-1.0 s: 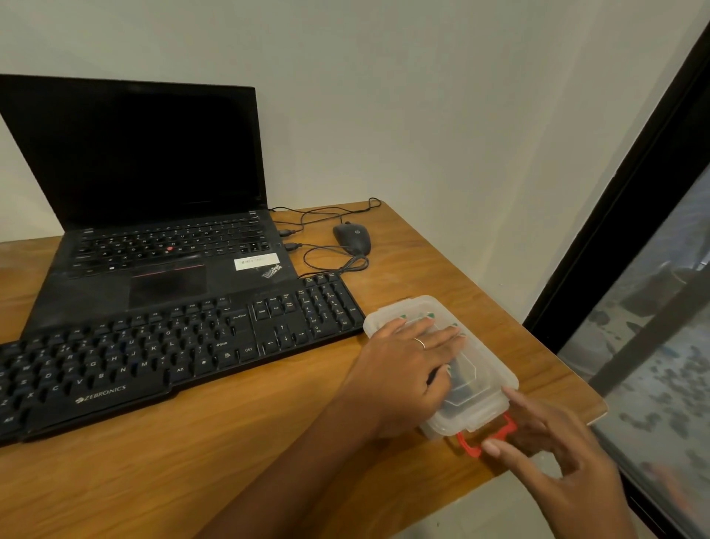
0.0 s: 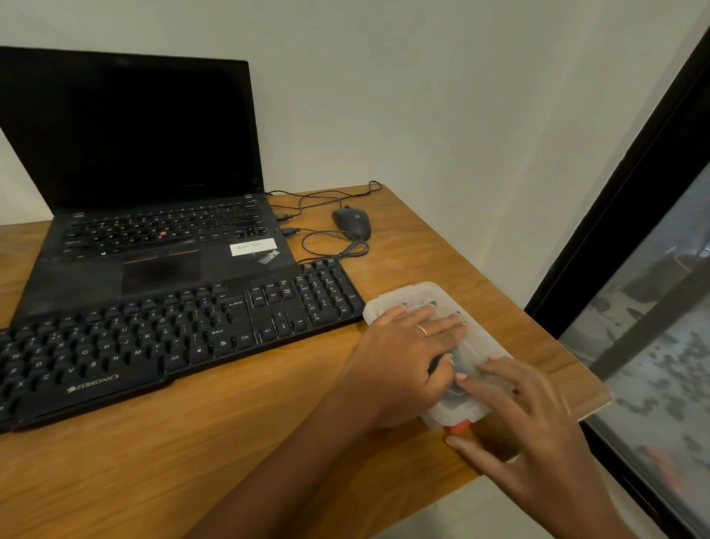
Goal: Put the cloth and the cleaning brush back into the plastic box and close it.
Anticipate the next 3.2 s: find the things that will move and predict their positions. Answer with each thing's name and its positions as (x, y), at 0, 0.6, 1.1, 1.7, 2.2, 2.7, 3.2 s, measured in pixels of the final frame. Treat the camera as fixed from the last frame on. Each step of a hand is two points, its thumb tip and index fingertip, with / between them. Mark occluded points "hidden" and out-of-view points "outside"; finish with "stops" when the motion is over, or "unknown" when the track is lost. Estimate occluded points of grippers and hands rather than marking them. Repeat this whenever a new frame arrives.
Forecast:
clear plastic box with lid and red latches: (440, 358) (439, 356) (441, 354) (440, 358) (440, 358) (425, 354) (435, 320)
left hand: (451, 353)/(470, 317) (448, 351)/(468, 318) (447, 351)/(460, 336) (441, 365)/(462, 337) (437, 361)/(462, 339) (428, 343)/(440, 329) (341, 322)/(333, 273)
right hand: (449, 440)/(455, 371) (472, 422)/(462, 387) (440, 275)/(431, 286) (368, 263)/(401, 291) (394, 248)/(388, 288) (427, 322)/(411, 305) (406, 340)/(414, 323)

